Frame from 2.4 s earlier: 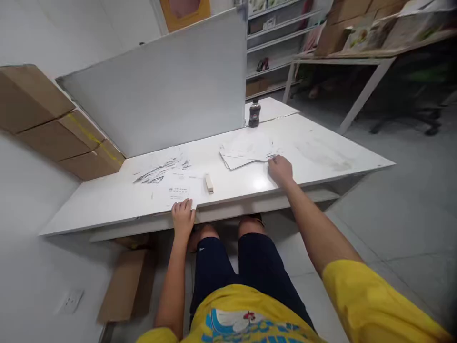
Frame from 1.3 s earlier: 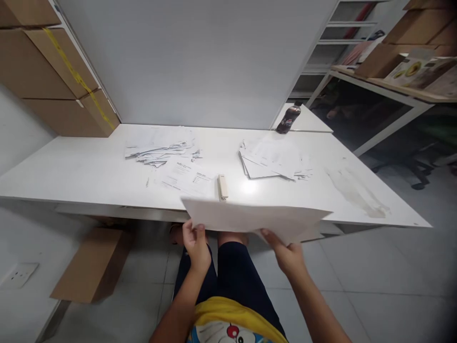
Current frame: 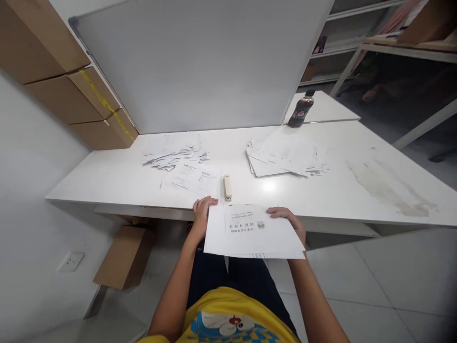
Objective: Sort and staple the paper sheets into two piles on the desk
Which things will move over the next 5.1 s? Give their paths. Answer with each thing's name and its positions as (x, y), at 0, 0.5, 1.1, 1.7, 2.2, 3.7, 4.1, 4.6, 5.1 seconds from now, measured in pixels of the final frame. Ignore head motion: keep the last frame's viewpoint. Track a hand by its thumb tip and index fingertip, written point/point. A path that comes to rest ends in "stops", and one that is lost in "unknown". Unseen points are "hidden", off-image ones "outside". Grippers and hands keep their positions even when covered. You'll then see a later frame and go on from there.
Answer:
white paper sheets with emblem and bold print: (253, 231) (250, 208) (264, 233) (262, 215) (264, 209) (275, 159) (285, 151) stops
white printed form sheets: (191, 178) (191, 178) (191, 178) (191, 178) (191, 178) (191, 178) (187, 186) (222, 217) (250, 210)
left hand: (218, 213)/(219, 205) (218, 207)/(222, 206) (228, 210)/(234, 200) (220, 198)/(228, 190) (247, 178)/(246, 168) (242, 186)/(244, 174) (203, 213)/(204, 200) (231, 234)/(238, 234) (274, 233)/(279, 233)
right hand: (272, 219)/(271, 217) (271, 210)/(270, 207) (289, 217)/(284, 211) (286, 205)/(277, 196) (285, 203)/(278, 195) (294, 176)/(296, 169) (295, 170)/(307, 161) (288, 173)/(289, 168) (287, 182)/(283, 183)

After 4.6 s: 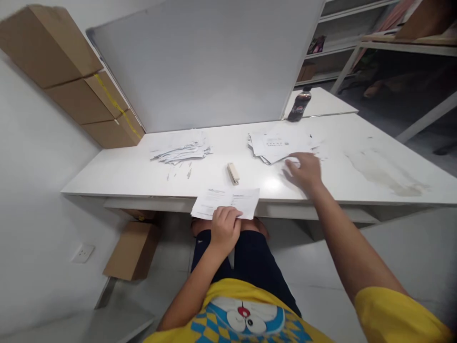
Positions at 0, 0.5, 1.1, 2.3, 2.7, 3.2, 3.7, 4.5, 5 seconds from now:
cream stapler: (233, 172) (233, 172) (233, 172) (233, 172) (233, 172) (234, 165) (231, 162) (231, 168) (231, 168)
white printed form sheets: (226, 203) (252, 199) (257, 199) (257, 196) (258, 195) (259, 197) (259, 192) (278, 126) (275, 140)
left hand: (234, 216)/(241, 215) (275, 217)/(279, 217) (280, 211)/(285, 212) (266, 217)/(275, 209) (253, 219)/(262, 212) (242, 179)/(245, 172) (237, 173)/(242, 169) (227, 169)/(222, 163) (230, 175)/(224, 166)
right hand: (286, 163)/(287, 159) (285, 171)/(282, 173) (289, 169)/(284, 169) (273, 179)/(267, 174) (273, 182)/(265, 173) (273, 181)/(266, 172) (272, 183)/(264, 170) (291, 144)/(287, 141) (193, 148)/(191, 138)

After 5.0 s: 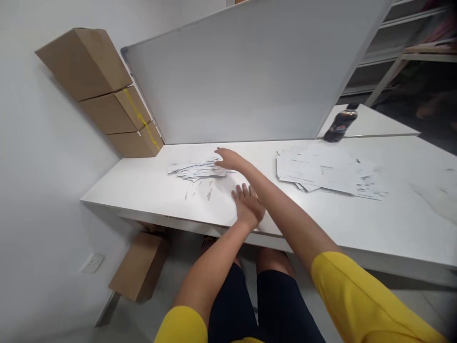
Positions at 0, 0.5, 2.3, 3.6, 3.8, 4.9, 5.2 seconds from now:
cream stapler: (262, 191) (262, 191) hidden (273, 187) (267, 181) (271, 187) (275, 191)
white paper sheets with gray patch: hidden hidden (286, 201) (330, 223) (318, 213) (331, 177) (327, 168)
left hand: (258, 199)/(251, 186) (264, 206)/(251, 187) (241, 195)/(241, 192) (272, 213)/(275, 196) (267, 209)/(276, 195) (268, 217)/(271, 197) (265, 219)/(261, 191)
right hand: (216, 163)/(214, 152) (201, 165)/(201, 167) (316, 215)/(310, 214) (354, 236)/(347, 221) (350, 228)/(341, 214) (366, 171)/(349, 163) (366, 166)/(365, 159)

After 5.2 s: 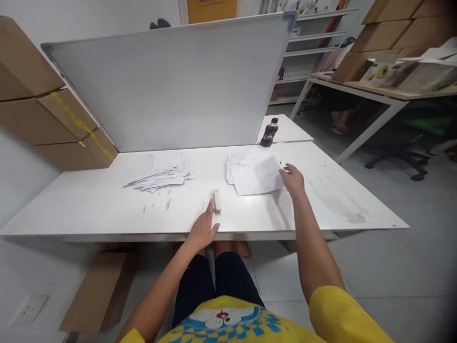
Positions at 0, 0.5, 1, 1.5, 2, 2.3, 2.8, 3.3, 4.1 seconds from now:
white paper sheets with faint print: hidden (170, 170) (177, 192) (190, 233) (237, 215) (245, 211) (251, 234) (248, 234) (257, 225)
left hand: (217, 223)/(212, 201) (174, 166)/(166, 165) (187, 200)/(188, 199) (202, 253)/(211, 245) (212, 228)/(196, 208) (219, 218)/(210, 202) (216, 234)/(212, 224) (223, 241)/(212, 225) (231, 242)/(226, 227)
right hand: (282, 171)/(282, 166) (264, 196)/(263, 189) (266, 196)/(266, 192) (247, 213)/(245, 223) (260, 213)/(257, 211) (260, 215)/(260, 207) (282, 238)/(279, 229) (275, 232)/(277, 220) (244, 220)/(237, 202)

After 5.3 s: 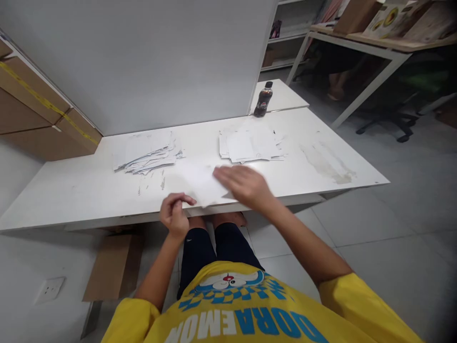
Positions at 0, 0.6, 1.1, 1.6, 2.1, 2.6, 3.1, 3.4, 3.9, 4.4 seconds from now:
white paper sheets with faint print: (204, 183) (246, 147) (249, 144) stops
white paper sheets with small stamp: hidden (155, 151) (168, 169) (188, 203) (216, 184) (222, 193) (242, 203) (241, 199) (242, 197) (244, 194)
left hand: (178, 199)/(183, 194) (155, 157)/(147, 147) (168, 180)/(176, 168) (187, 212)/(196, 204) (193, 196)/(167, 184) (192, 203)/(196, 208) (214, 201)/(209, 190) (212, 200)/(208, 190) (219, 189)/(218, 175) (221, 192)/(216, 175)
right hand: (223, 186)/(209, 175) (242, 165)/(237, 154) (240, 184)/(235, 183) (212, 205)/(203, 202) (236, 187)/(235, 187) (249, 193)/(246, 192) (265, 203)/(264, 199) (264, 198)/(263, 198) (263, 193)/(263, 198) (266, 189)/(263, 189)

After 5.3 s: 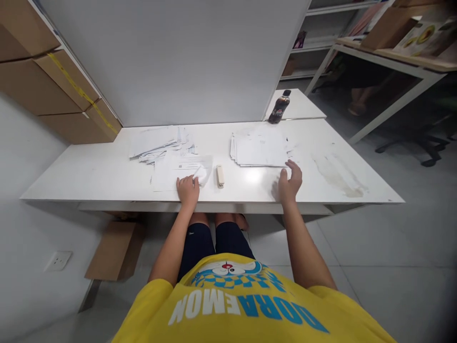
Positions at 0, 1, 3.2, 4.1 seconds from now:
white paper sheets with header lines: (187, 172) (226, 182) (258, 198) (257, 197)
left hand: (197, 178)/(196, 177) (205, 195)/(182, 179) (227, 200)/(222, 208) (228, 199)/(224, 207)
right hand: (285, 170)/(284, 162) (252, 183)/(242, 180) (231, 191)/(220, 182) (232, 196)/(223, 186)

